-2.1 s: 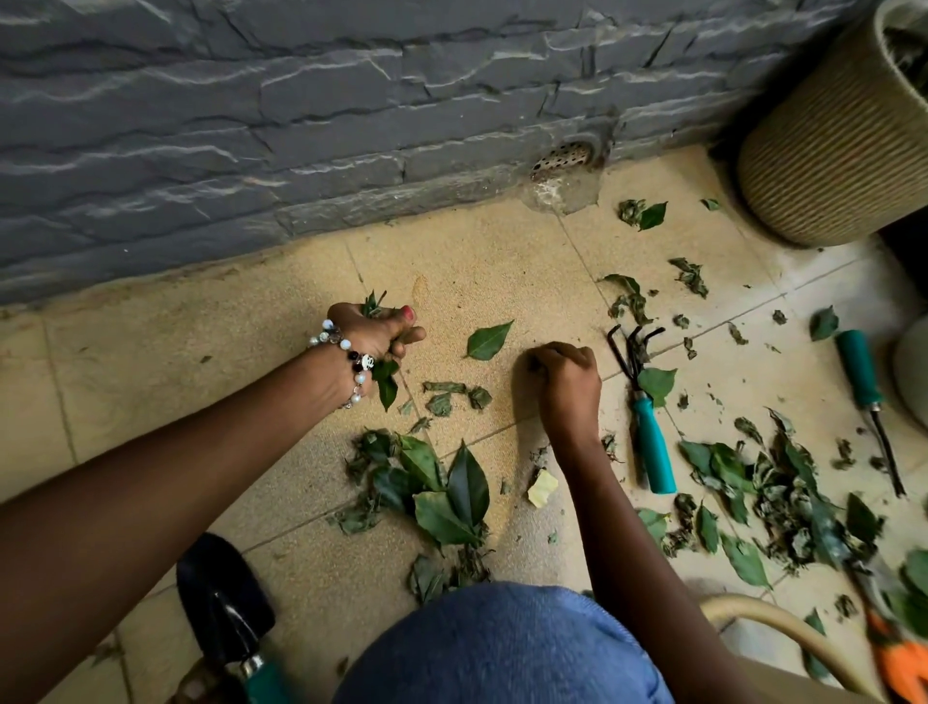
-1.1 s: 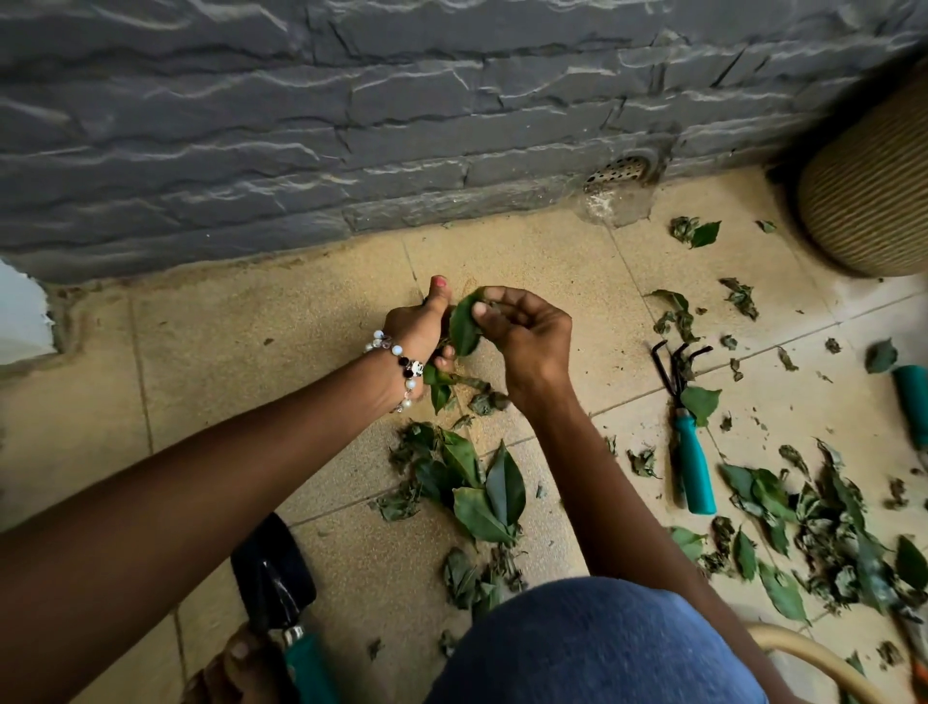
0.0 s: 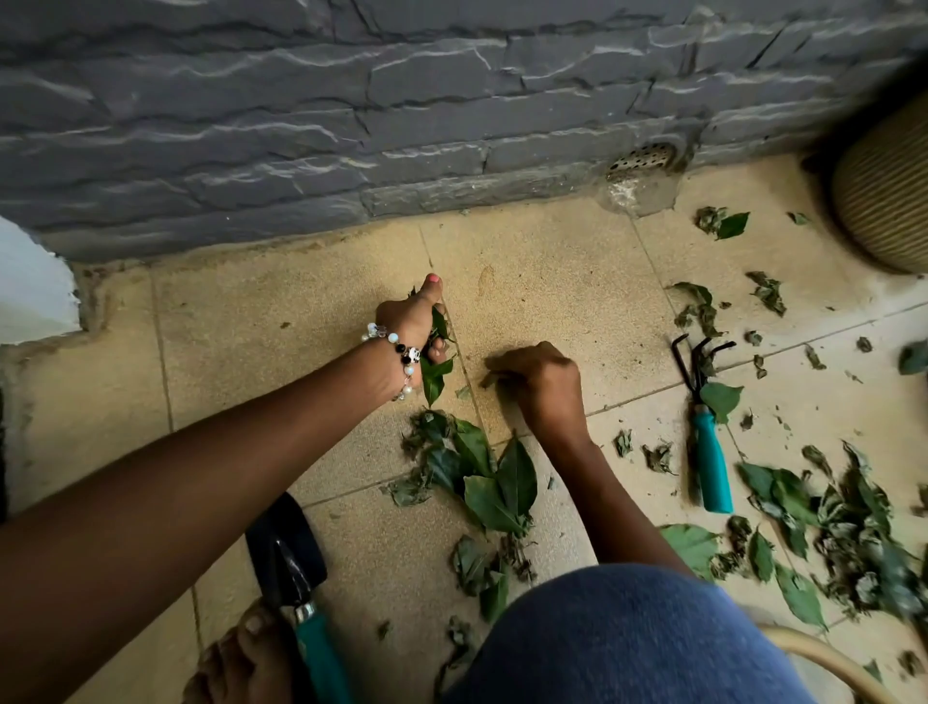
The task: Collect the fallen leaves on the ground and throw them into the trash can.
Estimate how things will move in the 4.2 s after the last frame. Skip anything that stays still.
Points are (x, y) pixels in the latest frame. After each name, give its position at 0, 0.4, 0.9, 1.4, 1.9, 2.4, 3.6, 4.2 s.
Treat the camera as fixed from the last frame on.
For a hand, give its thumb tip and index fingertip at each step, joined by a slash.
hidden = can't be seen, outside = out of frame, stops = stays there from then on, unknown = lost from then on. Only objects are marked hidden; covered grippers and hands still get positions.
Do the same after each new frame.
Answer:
bunch of green leaves: (435, 348) (441, 342) (417, 331) (416, 335) (391, 338) (389, 343) (389, 348) (368, 331)
small pile of green leaves: (447, 453) (447, 453) (447, 453) (447, 453) (429, 450) (447, 463) (423, 401) (445, 300)
left hand: (438, 277)/(440, 313) (437, 242)/(451, 299) (417, 259)/(405, 297) (422, 268)/(398, 296) (396, 273)/(378, 302) (396, 272)/(377, 302) (396, 279)/(377, 307) (369, 275)/(357, 300)
right hand: (509, 376)/(492, 360) (458, 306)/(446, 295) (454, 324)/(439, 273) (475, 391)/(471, 368) (412, 454)/(395, 403) (424, 460)/(405, 400) (410, 419)/(397, 382) (432, 298)/(422, 275)

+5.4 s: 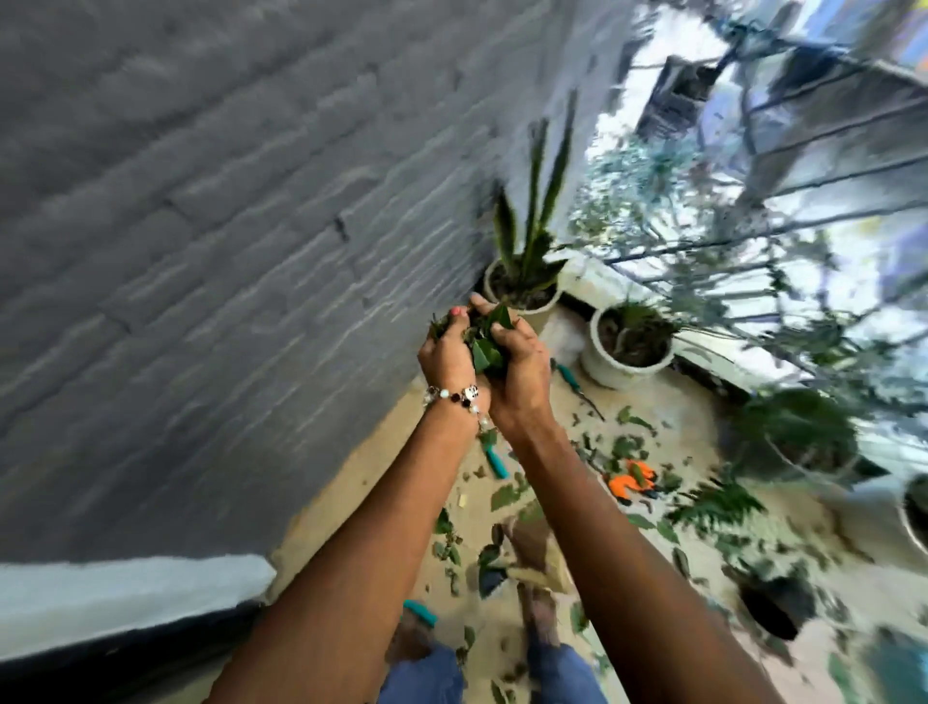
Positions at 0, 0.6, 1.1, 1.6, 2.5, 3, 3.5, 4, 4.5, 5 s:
bunch of green leaves: (484, 340) outside outside outside hidden outside outside outside hidden hidden
left hand: (468, 315)/(477, 317) outside outside unknown
right hand: (487, 336)/(475, 308) outside outside unknown

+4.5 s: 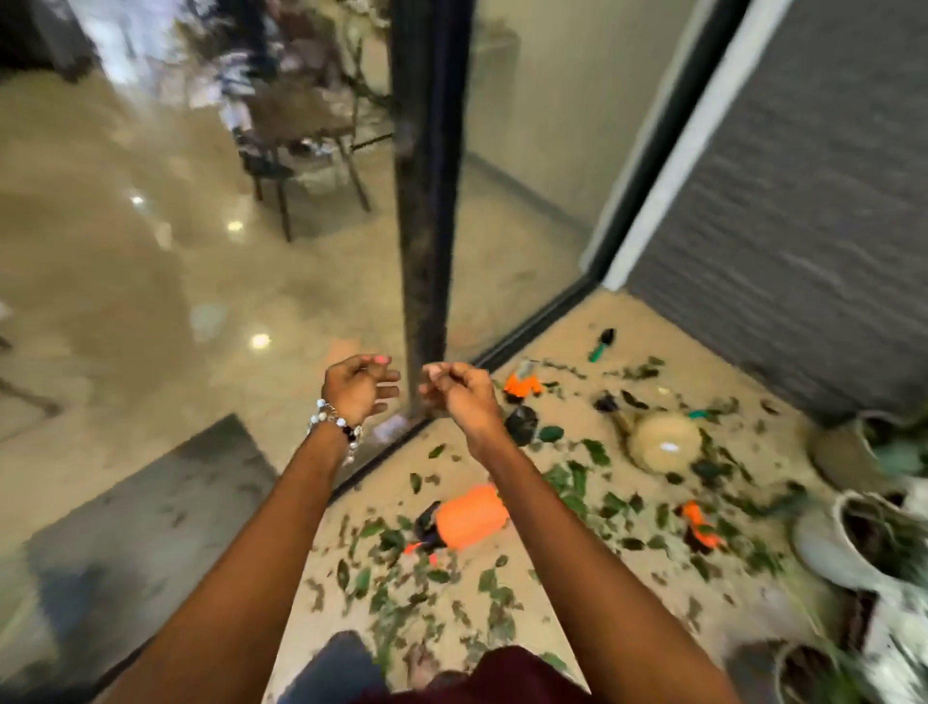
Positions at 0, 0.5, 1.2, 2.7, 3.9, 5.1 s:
bunch of green and dried leaves: hidden hidden hidden (646, 359) (612, 350) (629, 366)
left hand: (384, 365)/(392, 363) (640, 312)/(646, 313) (710, 251)/(713, 251) (641, 350)/(639, 360) (610, 330)/(621, 346) (631, 357)/(633, 363)
right hand: (433, 374)/(422, 378) (696, 327)/(687, 325) (785, 278)/(775, 277) (641, 361)/(643, 356) (622, 372)/(617, 368) (652, 382)/(650, 382)

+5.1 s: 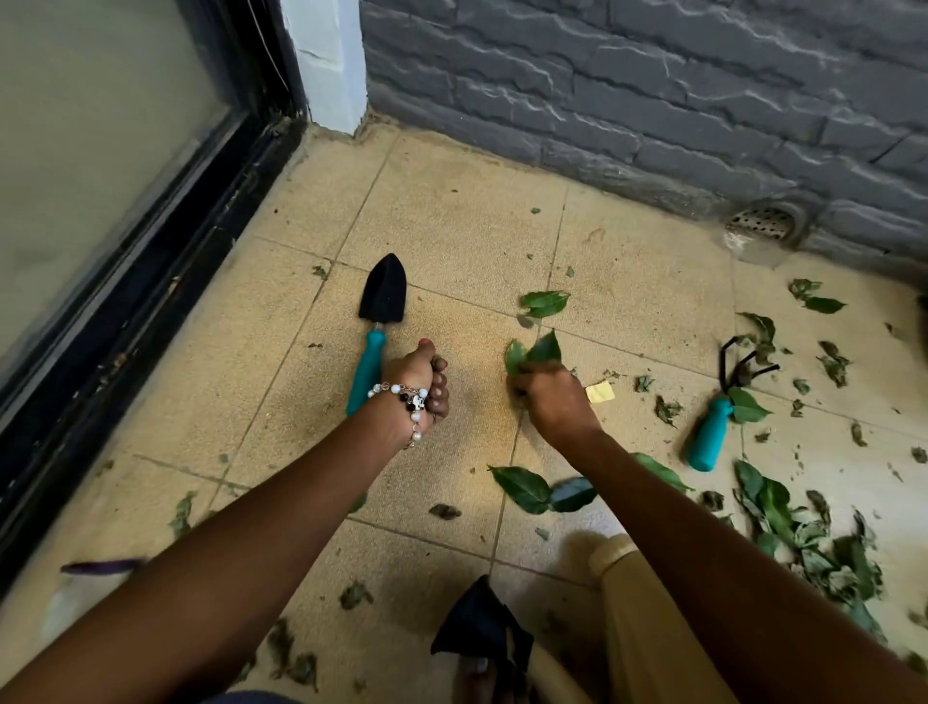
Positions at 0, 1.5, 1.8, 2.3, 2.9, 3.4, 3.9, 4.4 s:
bunch of green and dried leaves: (432, 380) (441, 370) (466, 376) (515, 405) (493, 385) (454, 374) (453, 383) (476, 386)
folded green leaf: (544, 303) (523, 334) (519, 331) hidden hidden hidden hidden hidden
left hand: (427, 342)/(440, 368) (438, 357)/(452, 359) (459, 367)/(476, 362) (502, 344)/(527, 370) (496, 343)/(515, 376) (449, 330)/(475, 364) (444, 331)/(478, 369) (469, 336)/(499, 373)
right hand: (519, 385)/(511, 379) (526, 331)/(520, 330) (513, 347)/(513, 331) (557, 429)/(500, 393) (601, 392)/(586, 381) (576, 382)/(564, 378) (517, 396)/(511, 388) (632, 406)/(643, 382)

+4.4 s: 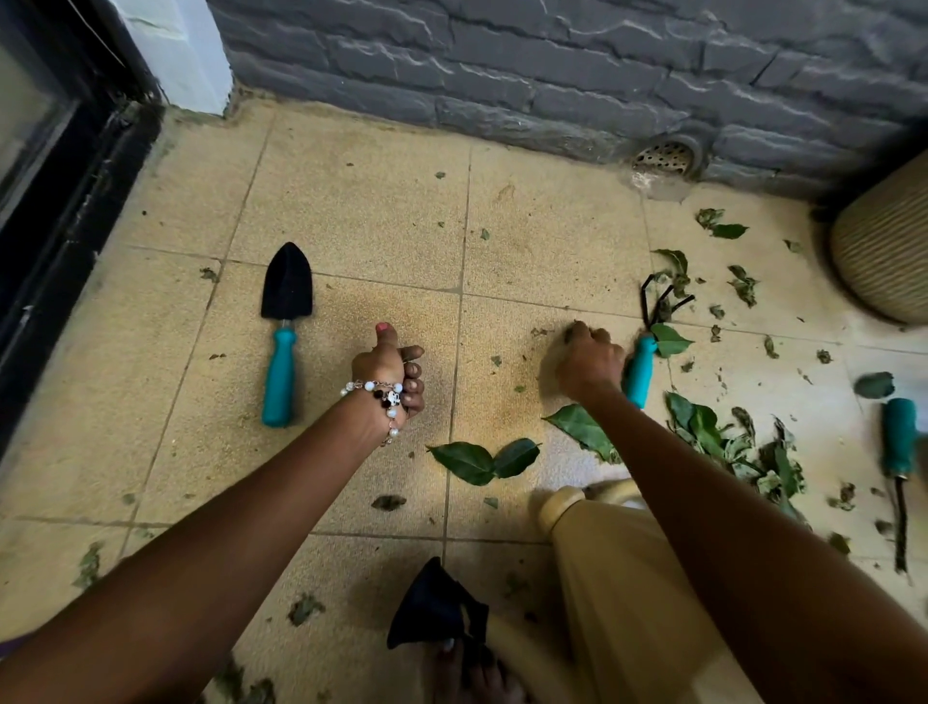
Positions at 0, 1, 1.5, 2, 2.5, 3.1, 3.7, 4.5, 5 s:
bunch of green and dried leaves: (400, 370) (462, 378) (537, 356) (813, 267) (656, 307) (615, 318) (608, 322) stops
teal-handled hand rake: (647, 343) (647, 343) (647, 343) (647, 343) (647, 343) (647, 343) (636, 346) (618, 347) (618, 349)
rounded green leaf: (670, 340) (670, 340) (670, 340) (670, 340) (670, 340) (682, 325) (669, 347) (651, 347) (654, 335)
left hand: (384, 319)/(422, 352) (439, 321)/(480, 361) (533, 293)/(557, 324) (815, 151)/(858, 244) (656, 230)/(673, 284) (617, 267)/(626, 303) (607, 271)/(620, 305) stops
right hand: (564, 360)/(572, 335) (467, 343)/(464, 337) (592, 355)/(549, 332) outside (750, 350)/(742, 342) (686, 310)/(690, 303) (679, 322)/(670, 323) (654, 321)/(656, 324) (664, 312)/(666, 313)

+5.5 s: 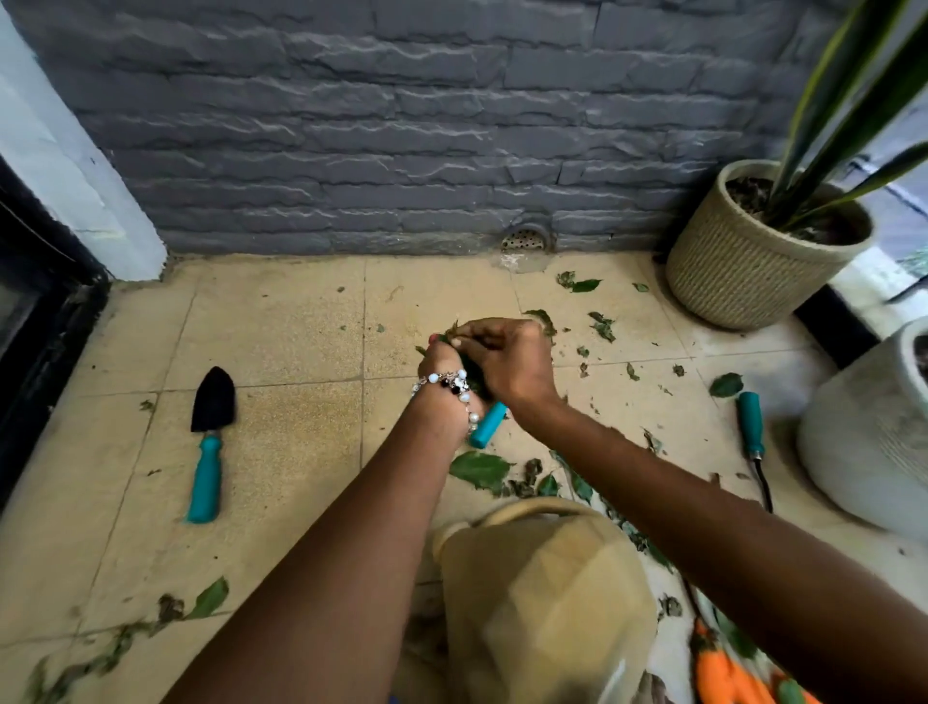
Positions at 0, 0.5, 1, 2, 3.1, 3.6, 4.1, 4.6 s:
bunch of green and dried leaves: (464, 360) (407, 309) (356, 140) hidden outside (547, 275) (547, 278) (541, 264)
curled dried leaf: (541, 319) (541, 319) (541, 319) (541, 319) (541, 319) (544, 321) (566, 308) (560, 253)
left hand: (452, 335)/(488, 336) (402, 291)/(421, 284) (375, 148)/(380, 107) unknown
right hand: (458, 340)/(454, 335) (407, 326)/(383, 312) (378, 75)/(366, 62) unknown

